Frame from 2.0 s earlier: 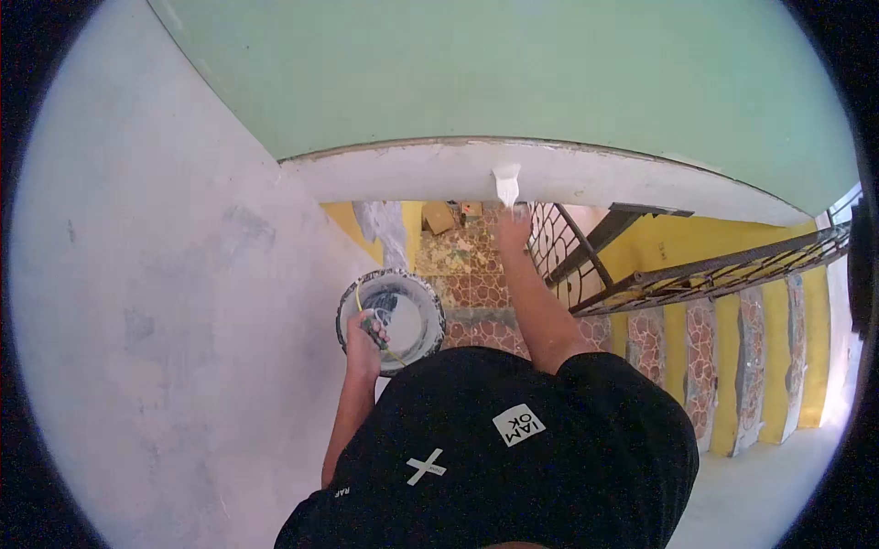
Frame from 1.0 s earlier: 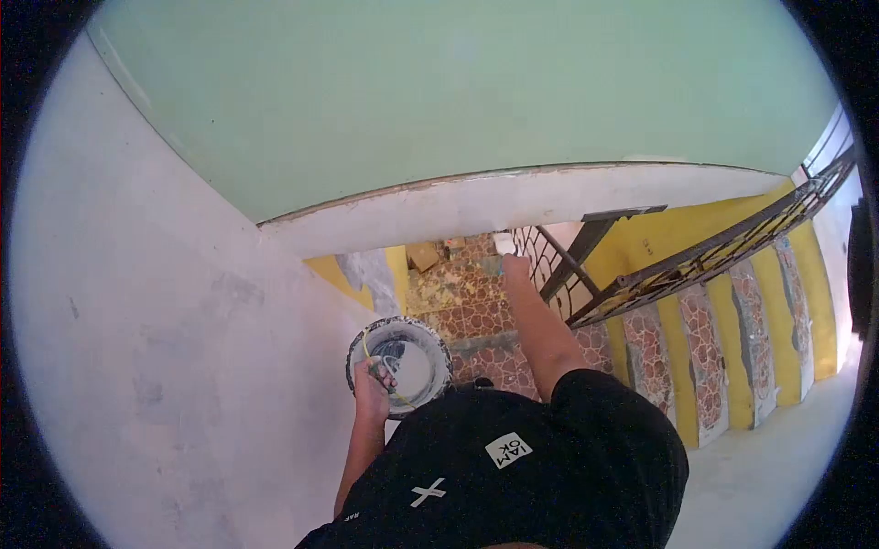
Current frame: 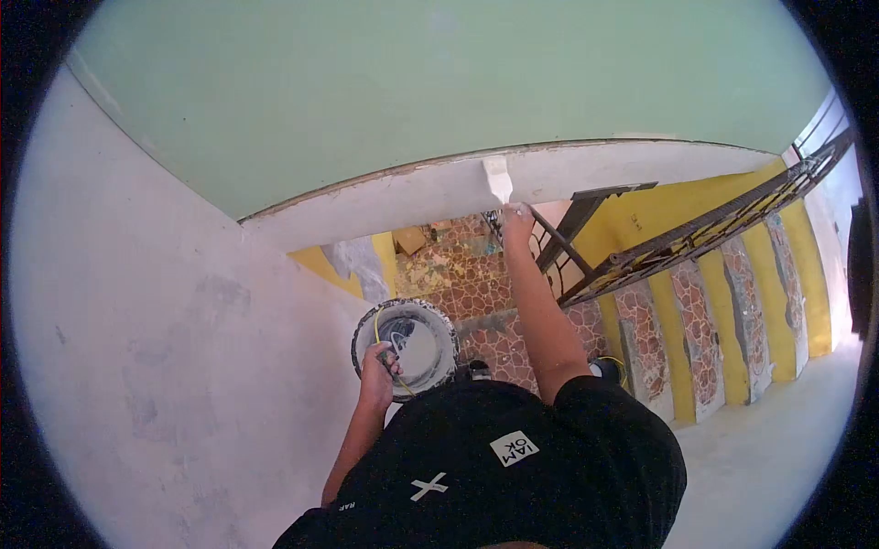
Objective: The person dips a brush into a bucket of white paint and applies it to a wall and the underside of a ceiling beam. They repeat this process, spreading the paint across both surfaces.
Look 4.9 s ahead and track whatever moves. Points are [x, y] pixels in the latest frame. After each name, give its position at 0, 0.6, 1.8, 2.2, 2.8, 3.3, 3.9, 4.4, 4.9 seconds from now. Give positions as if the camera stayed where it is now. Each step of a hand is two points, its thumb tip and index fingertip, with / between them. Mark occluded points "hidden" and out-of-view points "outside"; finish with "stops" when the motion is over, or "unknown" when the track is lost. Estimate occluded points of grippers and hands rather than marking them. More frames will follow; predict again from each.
paintbrush coated in white paint: [501, 185] [496, 235] [518, 218] [508, 188] [501, 241] [483, 190] [498, 238] [470, 199] [463, 241]
right hand: [507, 203]/[507, 208] [498, 240]/[504, 245] [524, 230]/[519, 235] [514, 204]/[509, 204] [499, 254]/[501, 261] [489, 208]/[487, 209] [495, 257]/[497, 262] [472, 215]/[471, 218] [469, 253]/[472, 260]

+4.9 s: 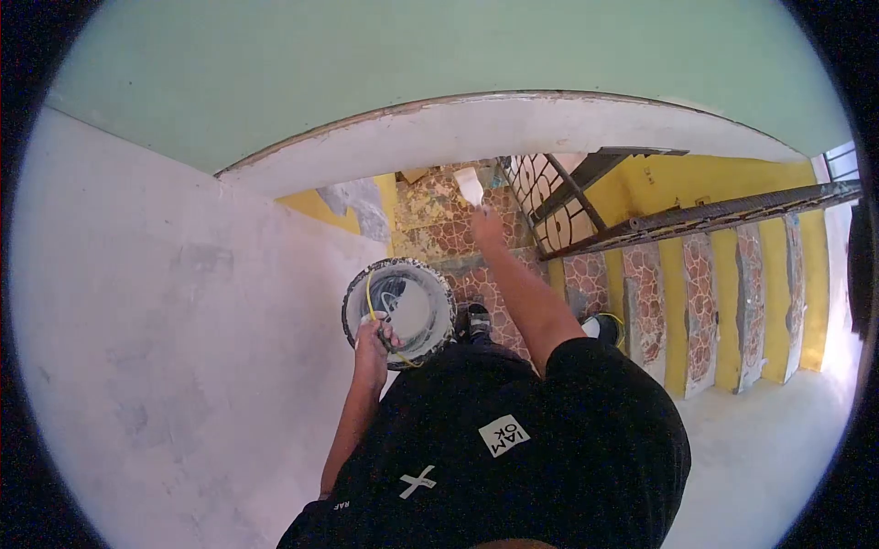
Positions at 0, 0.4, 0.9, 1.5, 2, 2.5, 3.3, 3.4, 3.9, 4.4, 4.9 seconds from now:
paintbrush coated in white paint: [472, 191] [488, 133] [495, 199] [468, 186] [521, 142] [475, 182] [506, 157] [502, 178] [536, 137] [512, 216] [442, 285]
paint-spattered bucket with yellow handle: [398, 312] [398, 313] [400, 312] [400, 314] [398, 317] [401, 316] [403, 317] [403, 316] [401, 322] [383, 318] [364, 321]
left hand: [376, 320]/[384, 315] [374, 322]/[383, 319] [370, 321]/[382, 317] [372, 321]/[382, 318] [372, 322]/[385, 320] [373, 325]/[381, 323] [382, 312]/[387, 318] [378, 314]/[384, 320] [382, 325]/[384, 327] [319, 333]/[359, 315] [319, 337]/[354, 330]
right hand: [478, 205]/[481, 212] [492, 160]/[487, 169] [497, 211]/[497, 219] [481, 205]/[491, 205] [514, 167]/[509, 167] [476, 198]/[480, 205] [508, 173]/[512, 182] [505, 192]/[505, 200] [535, 164]/[526, 168] [517, 238]/[516, 247] [471, 302]/[468, 301]

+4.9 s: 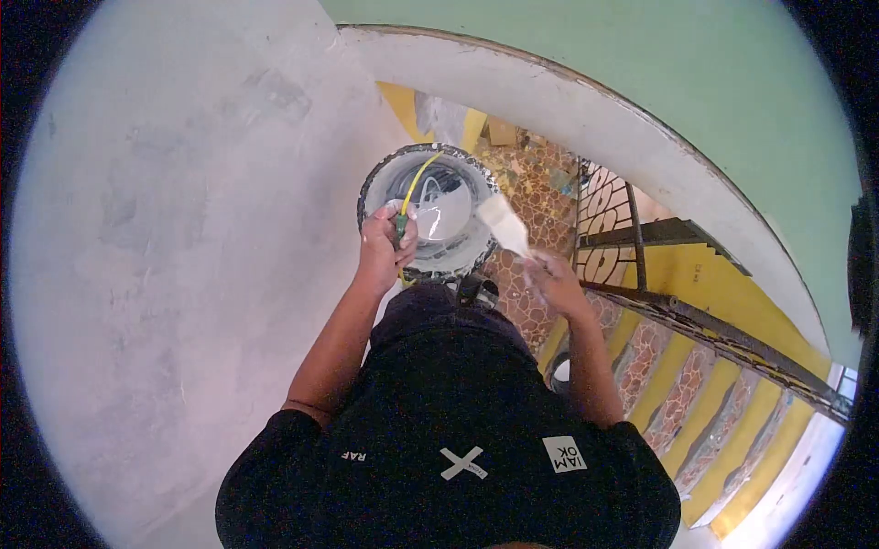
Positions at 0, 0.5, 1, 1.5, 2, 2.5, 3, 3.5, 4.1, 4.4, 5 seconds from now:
paintbrush coated in white paint: [510, 231] [447, 210] [450, 218] [436, 242] [511, 257] [578, 184] [588, 118] [562, 144] [564, 146] [552, 168] [582, 150]
paint-spattered bucket with yellow handle: [430, 211] [397, 229] [402, 239] [421, 233] [425, 238] [430, 234] [414, 222] [408, 220] [409, 217] [414, 222] [407, 223]
left hand: [376, 199]/[412, 216] [448, 250]/[440, 224] [457, 293]/[458, 260] [482, 283]/[481, 238] [443, 219]/[434, 221] [424, 210]/[421, 215] [410, 209]/[399, 215] [413, 205]/[404, 208] [415, 208]/[408, 207] stops
right hand: [527, 261]/[522, 260] [452, 235]/[456, 217] [455, 240]/[462, 224] [447, 248]/[453, 240] [522, 294]/[514, 286] [571, 210]/[574, 204] [569, 155]/[595, 148] [546, 182]/[570, 163] [541, 173]/[547, 162] [540, 194]/[540, 188] [583, 165]/[579, 174]

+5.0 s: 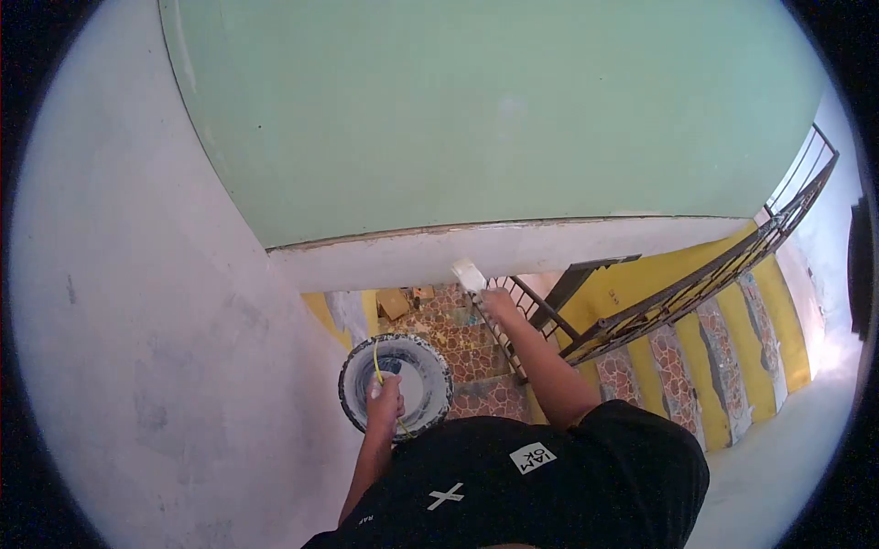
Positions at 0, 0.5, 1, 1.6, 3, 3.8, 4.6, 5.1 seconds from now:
paintbrush coated in white paint: [472, 280] [462, 264] [474, 274] [464, 290] [386, 404] [390, 394] [458, 363] [534, 279]
paint-spattered bucket with yellow handle: [396, 387] [396, 383] [399, 381] [406, 375] [392, 380] [390, 383] [416, 385] [421, 380]
left hand: [397, 378]/[392, 379] [397, 379]/[392, 382] [398, 379]/[392, 382] [398, 377]/[392, 381] [419, 392]/[432, 383] [427, 386]/[438, 385] [378, 369]/[403, 365] [398, 366]/[407, 362]
right hand: [478, 289]/[479, 296] [461, 275]/[464, 279] [477, 292]/[476, 297] [468, 299]/[465, 306] [409, 416]/[406, 408] [406, 410]/[397, 396] [482, 379]/[474, 378] [538, 298]/[536, 297]

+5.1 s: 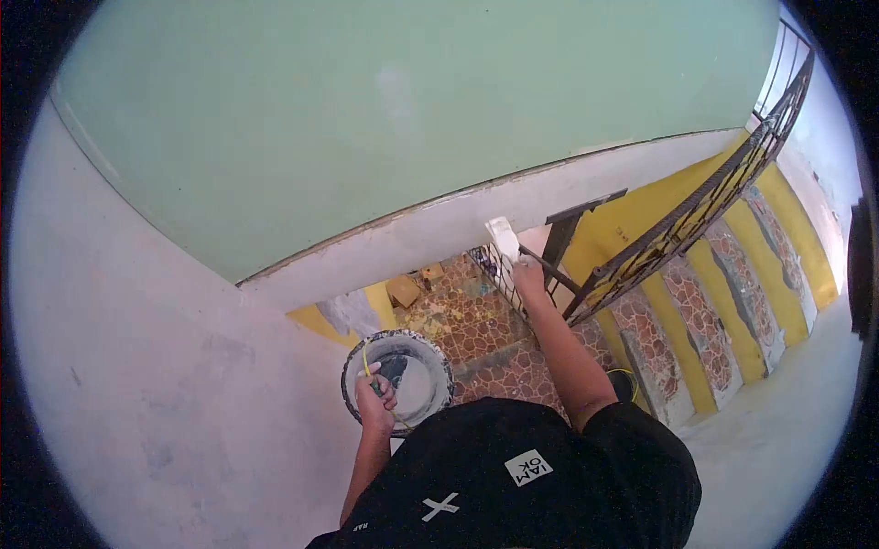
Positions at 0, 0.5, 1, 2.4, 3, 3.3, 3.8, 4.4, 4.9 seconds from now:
paintbrush coated in white paint: [507, 243] [487, 216] [498, 212] [491, 222] [498, 220] [480, 226] [492, 254] [501, 260] [486, 245]
left hand: [369, 372]/[379, 365] [368, 381]/[367, 368] [347, 377]/[365, 372] [372, 388]/[367, 391] [370, 386]/[366, 391] [374, 389]/[369, 390] [377, 395]/[369, 393] [366, 384]/[369, 390] [364, 387]/[368, 394]
right hand: [515, 263]/[514, 262] [494, 237]/[498, 232] [504, 232]/[503, 235] [494, 246]/[499, 241] [507, 252]/[514, 234] [491, 255]/[491, 237] [500, 277]/[502, 261] [501, 274]/[495, 281] [491, 258]/[496, 257]

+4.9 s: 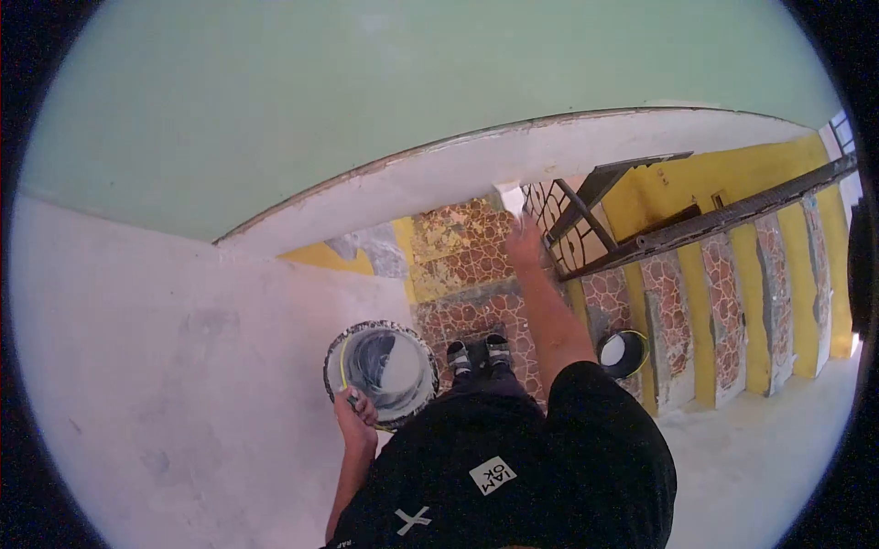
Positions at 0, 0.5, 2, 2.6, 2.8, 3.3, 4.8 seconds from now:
paintbrush coated in white paint: [514, 200] [526, 225] [511, 166] [522, 218] [519, 181] [512, 200] [502, 249]
paint-spattered bucket with yellow handle: [380, 375] [381, 377] [378, 380] [379, 380] [378, 384] [378, 384] [371, 394]
right hand: [518, 220]/[524, 217] [522, 247]/[522, 253] [519, 197]/[520, 198] [524, 234]/[531, 235] [526, 210]/[524, 213] [512, 218]/[518, 219] [506, 255]/[501, 268]

